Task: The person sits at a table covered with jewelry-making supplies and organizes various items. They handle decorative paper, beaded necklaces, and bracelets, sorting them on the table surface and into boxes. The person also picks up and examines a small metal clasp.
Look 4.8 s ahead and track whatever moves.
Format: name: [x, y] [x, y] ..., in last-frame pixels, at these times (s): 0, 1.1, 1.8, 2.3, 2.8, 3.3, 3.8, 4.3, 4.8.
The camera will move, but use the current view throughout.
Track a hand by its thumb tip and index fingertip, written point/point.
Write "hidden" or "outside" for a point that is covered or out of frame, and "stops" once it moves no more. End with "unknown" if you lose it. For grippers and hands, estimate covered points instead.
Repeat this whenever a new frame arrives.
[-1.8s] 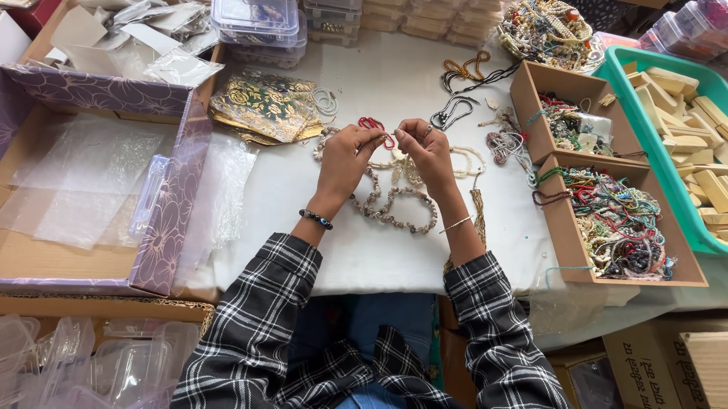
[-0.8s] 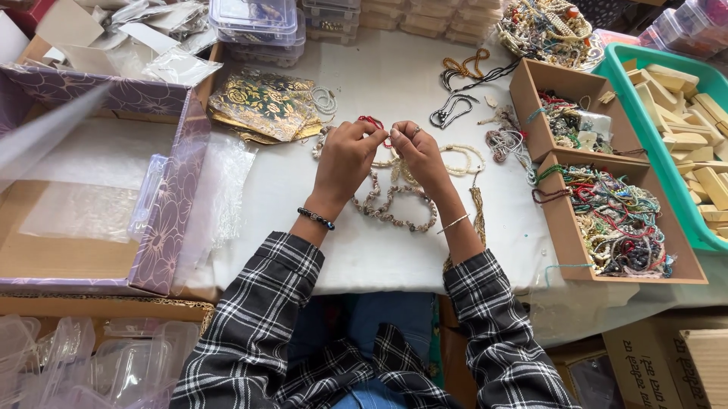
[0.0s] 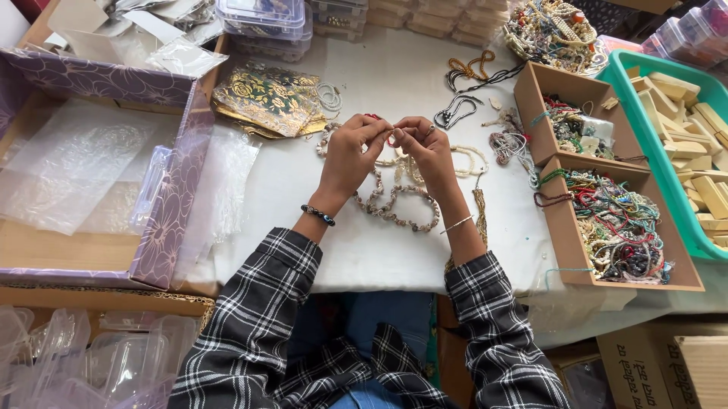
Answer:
cream beaded necklace with pendant: [399, 160] [401, 159] [401, 159] [401, 160] [400, 158] [400, 158] [404, 151] [394, 123] [401, 167]
left hand: [389, 134]/[390, 126] [390, 137]/[392, 129] [388, 137]/[389, 130] [389, 138]/[391, 130] [387, 134]/[390, 130] [388, 136]/[391, 131] [398, 140]/[392, 137] [340, 102]/[385, 100] [401, 137]/[414, 165]
right hand: [398, 131]/[395, 127] [407, 122]/[399, 141] [399, 130]/[397, 135] [403, 126]/[399, 141] [396, 134]/[401, 133] [397, 137]/[400, 133] [412, 129]/[409, 131] [465, 111]/[458, 116] [408, 140]/[408, 136]

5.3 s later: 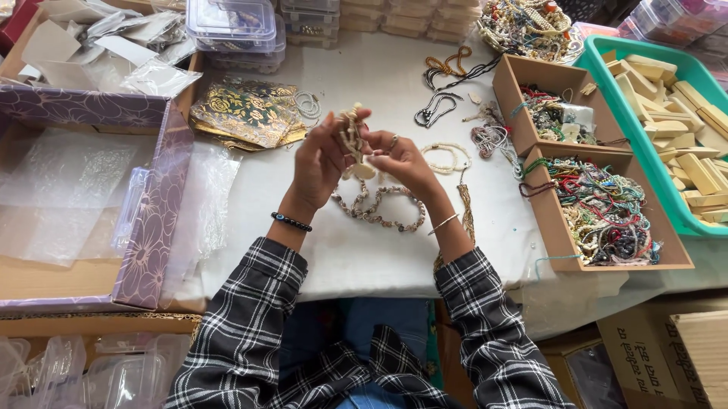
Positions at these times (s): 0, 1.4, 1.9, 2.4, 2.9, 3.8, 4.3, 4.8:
cream beaded necklace with pendant: [354, 139] [366, 152] [345, 141] [338, 36] [336, 86] [336, 77] stops
black and silver beaded necklace: [436, 109] [436, 109] [436, 109] [436, 109] [436, 109] [404, 111] [444, 93] [428, 103]
left hand: [328, 114]/[370, 117] [370, 152]/[375, 151] [357, 142]/[347, 136] [339, 38]/[328, 32] [321, 92]/[335, 79] [377, 132]/[372, 99] [402, 162]/[406, 129] [410, 160]/[420, 145]
right hand: [373, 157]/[360, 140] [373, 142]/[361, 130] [390, 127]/[387, 115] [430, 109]/[424, 101] [472, 107]/[469, 101] [412, 99]/[408, 99] [511, 68]/[502, 60] [507, 65]/[498, 58]

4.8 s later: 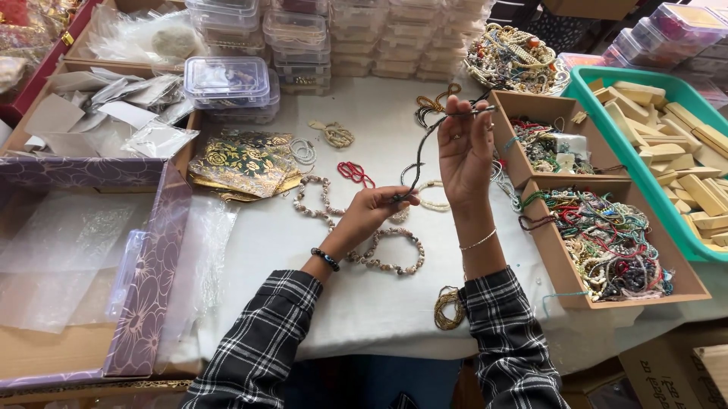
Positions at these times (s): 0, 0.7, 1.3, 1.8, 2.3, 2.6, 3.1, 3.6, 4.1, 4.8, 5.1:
black and silver beaded necklace: [421, 153] [387, 188] [382, 179] [408, 164] [398, 181] [408, 175] [398, 184] [363, 188] [367, 187] [390, 182] [387, 184]
left hand: [409, 206]/[417, 190] [388, 198]/[371, 154] [379, 182]/[370, 155] [395, 193]/[410, 189] [397, 211]/[407, 200] [388, 208]/[393, 201] [372, 185]/[382, 180] [360, 181]/[375, 174] [362, 186]/[377, 174] [364, 181]/[365, 165] [363, 176]/[364, 164]
right hand: [491, 116]/[482, 110] [386, 187]/[383, 178] [385, 188]/[380, 175] [438, 149]/[430, 135] [425, 143]/[420, 128] [435, 143]/[435, 132] [409, 157]/[403, 150] [373, 186]/[370, 174] [374, 186]/[373, 179] [399, 166]/[397, 162] [389, 174]/[387, 168]

